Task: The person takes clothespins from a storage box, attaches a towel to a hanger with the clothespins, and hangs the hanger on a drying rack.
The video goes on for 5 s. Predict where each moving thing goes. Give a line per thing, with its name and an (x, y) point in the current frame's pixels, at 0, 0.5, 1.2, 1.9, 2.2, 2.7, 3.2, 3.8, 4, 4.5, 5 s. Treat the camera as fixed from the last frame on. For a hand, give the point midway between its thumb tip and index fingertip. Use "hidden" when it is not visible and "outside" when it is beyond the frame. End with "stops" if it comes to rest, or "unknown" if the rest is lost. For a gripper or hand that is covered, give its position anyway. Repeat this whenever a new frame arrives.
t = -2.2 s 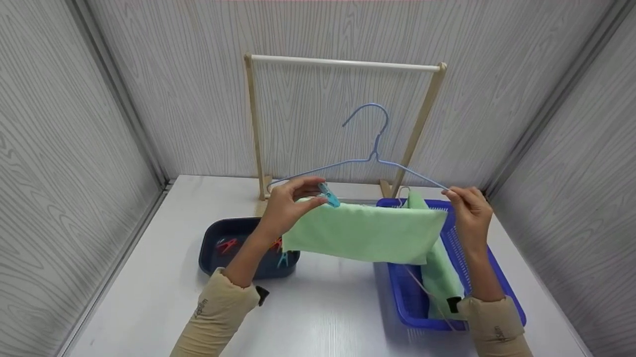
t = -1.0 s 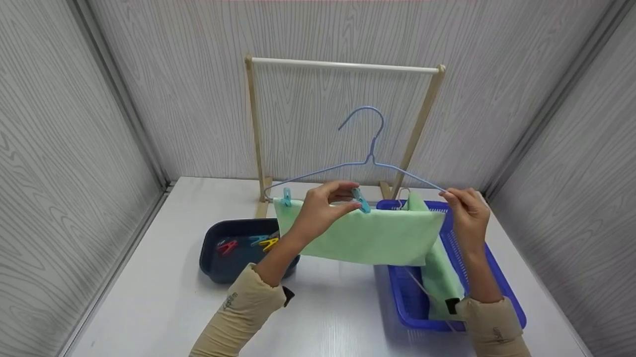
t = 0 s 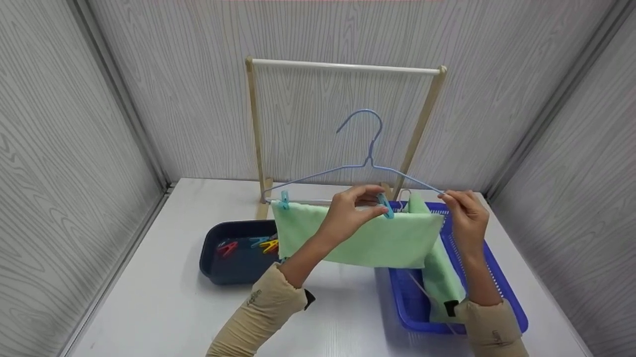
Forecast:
blue wire hanger: (369, 165) (367, 167) (364, 167) (360, 167) (357, 168) (354, 169) (351, 171) (348, 171) stops
light green towel: (359, 239) (358, 242) (356, 244) (354, 245) (350, 240) (346, 241) (345, 243) (342, 243) stops
teal clothespin: (284, 200) (282, 203) (279, 205) (277, 204) (274, 206) (272, 207) (270, 209) stops
teal clothespin: (386, 206) (390, 208) (394, 208) (397, 207) (400, 210) stops
left hand: (382, 195) (386, 196) (390, 197) (393, 197) (397, 197) (401, 199) stops
right hand: (440, 190) (439, 191) (436, 192) (432, 191) (429, 191) (427, 192) (424, 193) (422, 193) stops

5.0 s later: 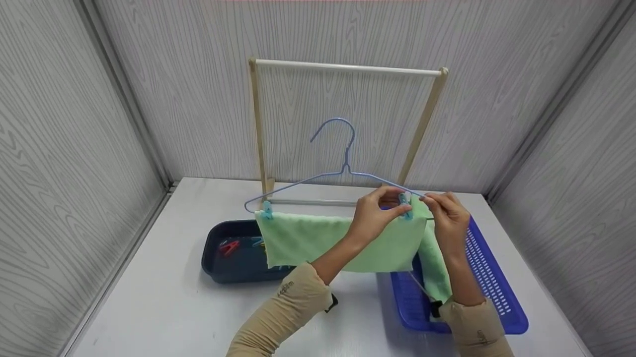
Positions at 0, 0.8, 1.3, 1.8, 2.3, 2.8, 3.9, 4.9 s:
blue wire hanger: (346, 172) (343, 173) (342, 173) (341, 175) (340, 175) (345, 169) (385, 166) (391, 164)
light green towel: (340, 242) (339, 241) (338, 241) (337, 243) (337, 243) (338, 240) (365, 241) (371, 243)
teal clothespin: (267, 210) (266, 211) (266, 211) (264, 213) (264, 213) (267, 207) (299, 194) (305, 188)
teal clothespin: (405, 208) (411, 205) (412, 205) (414, 209) (414, 216) (415, 210) (446, 223) (451, 225)
left hand: (404, 195) (407, 195) (410, 198) (411, 198) (414, 204) (415, 204) (294, 170) (281, 177)
right hand: (420, 193) (419, 192) (418, 192) (417, 193) (418, 194) (420, 194) (454, 203) (460, 205)

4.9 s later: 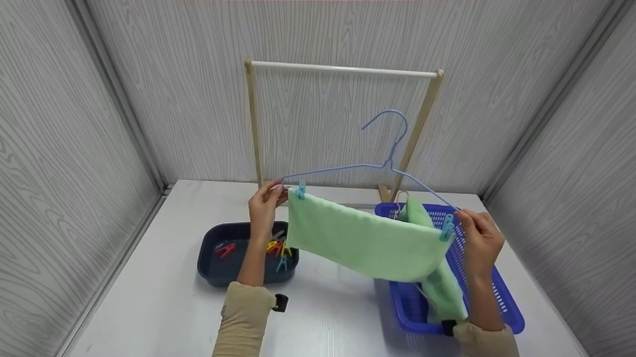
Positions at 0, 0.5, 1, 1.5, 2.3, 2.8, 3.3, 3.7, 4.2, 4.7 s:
blue wire hanger: (388, 166) (378, 162) (377, 159) (377, 150) (369, 148) (377, 142) (385, 128) (394, 109) (409, 100) (408, 96)
light green towel: (368, 245) (359, 244) (356, 243) (356, 234) (354, 233) (360, 229) (366, 214) (378, 192) (394, 183) (396, 176)
teal clothespin: (301, 190) (293, 189) (294, 186) (296, 178) (295, 177) (299, 172) (306, 158) (312, 141) (325, 130) (327, 124)
teal clothespin: (447, 227) (436, 230) (431, 228) (429, 220) (425, 214) (429, 210) (440, 195) (451, 172) (469, 155) (473, 144)
left hand: (277, 179) (273, 178) (274, 175) (278, 164) (277, 167) (280, 164) (286, 153) (295, 137) (307, 125) (308, 122)
right hand: (456, 207) (451, 210) (450, 211) (450, 209) (450, 206) (456, 203) (468, 191) (479, 168) (499, 149) (504, 138)

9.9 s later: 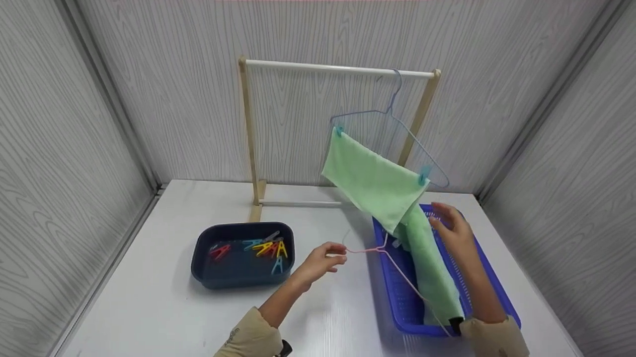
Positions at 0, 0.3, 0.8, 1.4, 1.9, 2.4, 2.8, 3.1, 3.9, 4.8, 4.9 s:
left hand: (341, 248) (314, 237) (276, 230) (256, 233) (253, 237) (259, 241) (261, 241) (261, 243) (257, 249) (254, 239) (254, 239)
right hand: (430, 205) (455, 243) (489, 271) (484, 271) stops

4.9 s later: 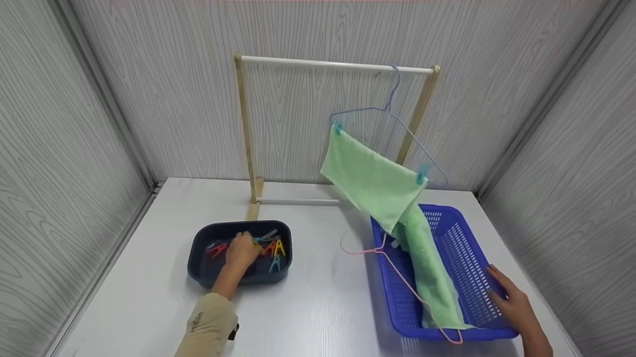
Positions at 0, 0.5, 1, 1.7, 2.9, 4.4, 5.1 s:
yellow clothespin: (258, 247) (261, 239) (262, 235) (269, 229) (268, 225) (274, 225) (274, 227)
left hand: (251, 238) (256, 231) (260, 225) (266, 216) (267, 214) (273, 215) (272, 216)
right hand: (482, 274) (482, 274) (482, 274) (482, 273) (482, 273) (433, 307) (438, 311)

